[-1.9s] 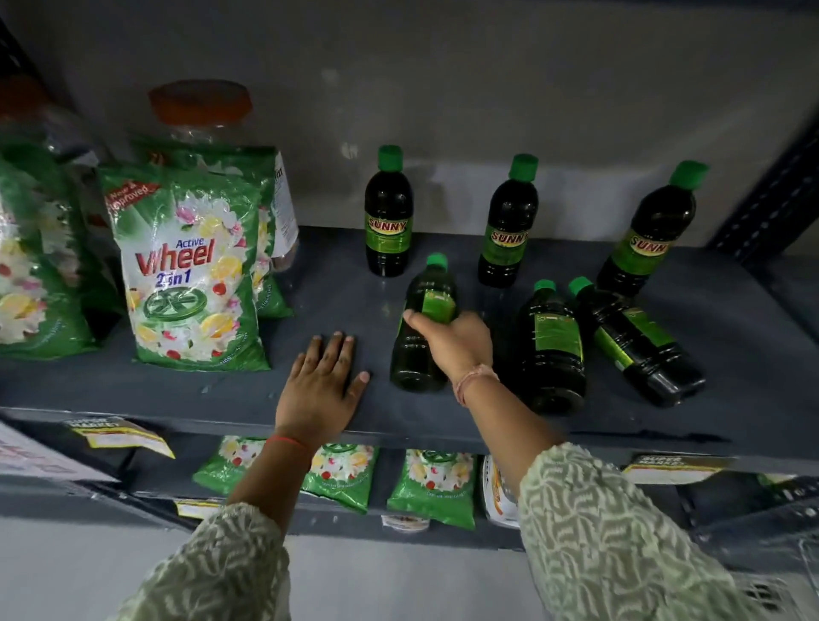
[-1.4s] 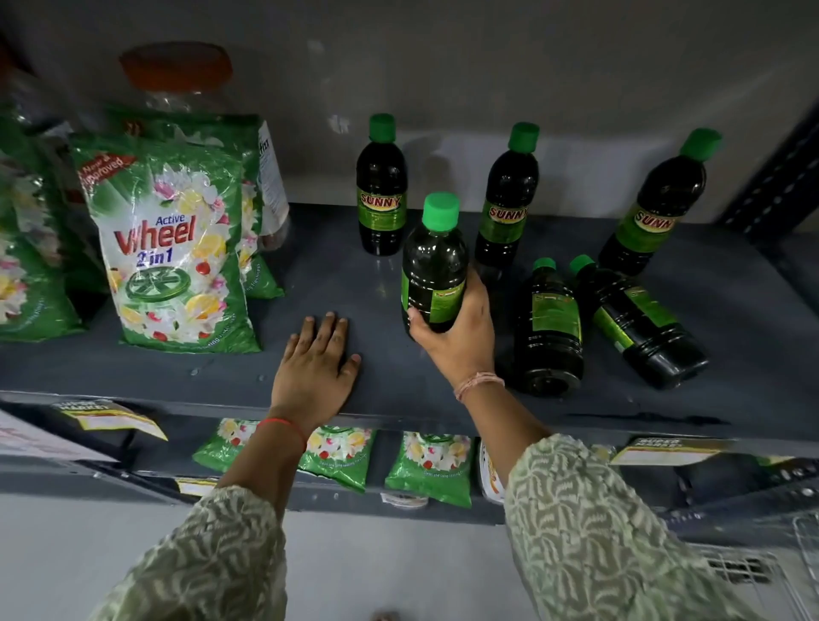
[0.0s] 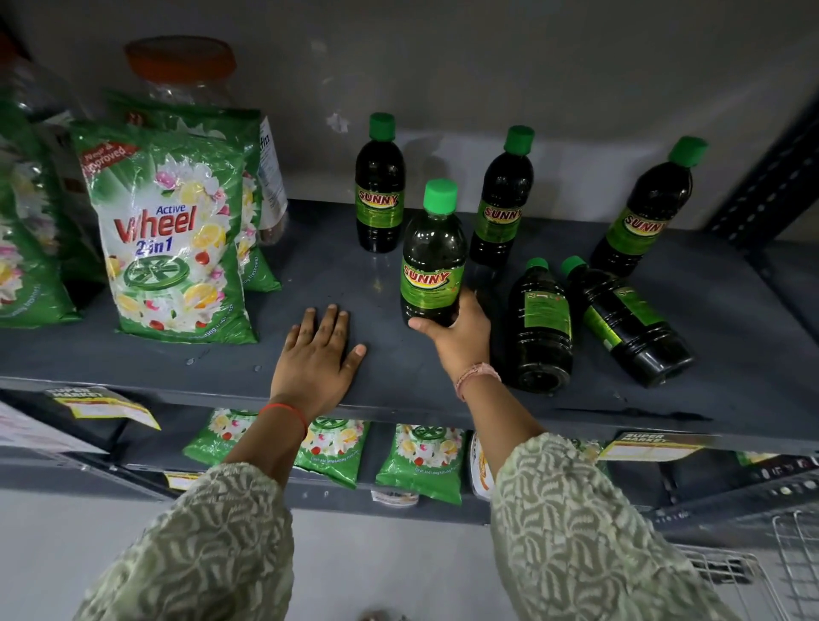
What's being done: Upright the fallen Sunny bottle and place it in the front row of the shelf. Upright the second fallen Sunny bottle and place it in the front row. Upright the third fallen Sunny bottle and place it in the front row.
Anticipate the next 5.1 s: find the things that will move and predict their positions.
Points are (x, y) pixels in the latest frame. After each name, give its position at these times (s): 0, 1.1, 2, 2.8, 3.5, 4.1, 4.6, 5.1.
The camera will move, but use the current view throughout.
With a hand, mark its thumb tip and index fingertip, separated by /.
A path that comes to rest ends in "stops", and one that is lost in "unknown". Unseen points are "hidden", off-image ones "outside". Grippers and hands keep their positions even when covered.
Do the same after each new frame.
dark Sunny bottle with green cap: (433, 260) (437, 326) stops
dark Sunny bottle with green cap: (540, 325) (538, 328) (535, 276) (526, 281) (530, 315) (532, 330) stops
dark Sunny bottle with green cap: (627, 323) (627, 323) (627, 323) (627, 323) (627, 323) (624, 310) (621, 278) (610, 281)
left hand: (360, 343)/(341, 306) (367, 343)/(355, 307) (367, 341)/(355, 307) (371, 347)/(366, 313) (372, 350)/(368, 317) stops
right hand: (408, 322)/(436, 295) (509, 301)/(554, 326) (491, 323)/(562, 279) (511, 341)/(533, 294) (508, 378)/(529, 337) (605, 324)/(663, 297) (577, 311)/(638, 308) (586, 335)/(635, 307)

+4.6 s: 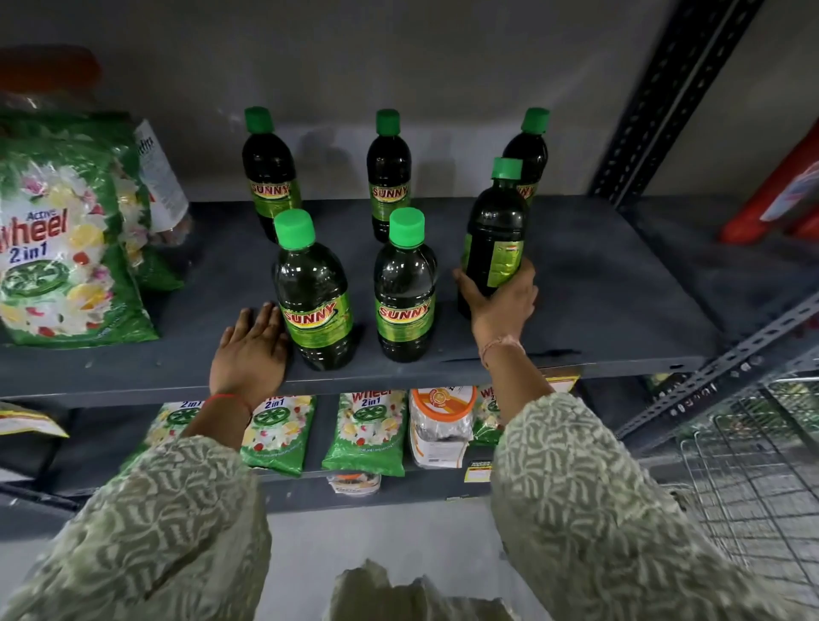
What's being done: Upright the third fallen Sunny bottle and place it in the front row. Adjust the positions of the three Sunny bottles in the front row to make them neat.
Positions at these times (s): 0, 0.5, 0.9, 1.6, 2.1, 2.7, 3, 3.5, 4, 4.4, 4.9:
dark Sunny bottle with green cap: (406, 289) (406, 289) (406, 289) (406, 289) (406, 289) (406, 289) (406, 289) (402, 287) (422, 279) stops
dark Sunny bottle with green cap: (494, 238) (484, 242) (484, 238) (485, 244) (485, 253) (496, 285) (494, 287) (494, 285) (585, 282) stops
left hand: (282, 334)/(276, 303) (282, 334)/(276, 303) (281, 334)/(277, 303) (284, 335)/(276, 304) (284, 331)/(275, 300) (283, 330)/(274, 301) (255, 327)/(248, 310) (426, 348)/(379, 315) (445, 337)/(408, 308) (421, 346)/(383, 327) (348, 349)/(299, 327)
right hand: (455, 272)/(512, 263) (466, 292)/(508, 263) (474, 296)/(497, 271) (467, 306)/(503, 260) (463, 311)/(489, 278) (473, 345)/(500, 312) (469, 350)/(499, 307) (464, 349)/(504, 311) (543, 344)/(579, 310) (537, 367)/(608, 339) (403, 346)/(434, 306)

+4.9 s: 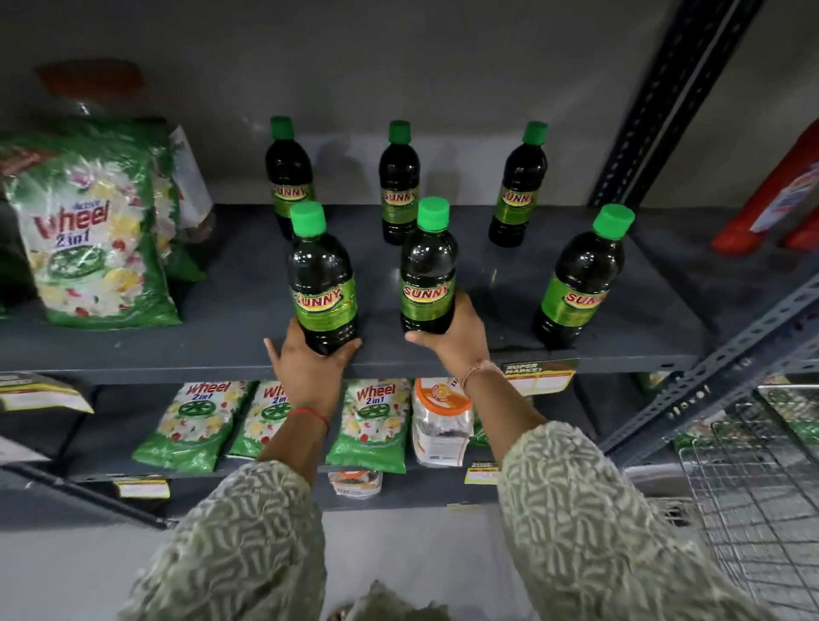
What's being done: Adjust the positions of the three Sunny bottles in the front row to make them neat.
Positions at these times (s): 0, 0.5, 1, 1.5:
dark Sunny bottle with green cap: (321, 282) (252, 276) stops
left hand: (356, 337)/(312, 316) (299, 331)/(253, 315) stops
right hand: (408, 336)/(438, 301) (390, 334)/(420, 300) (392, 336)/(420, 305) (392, 341)/(422, 309)

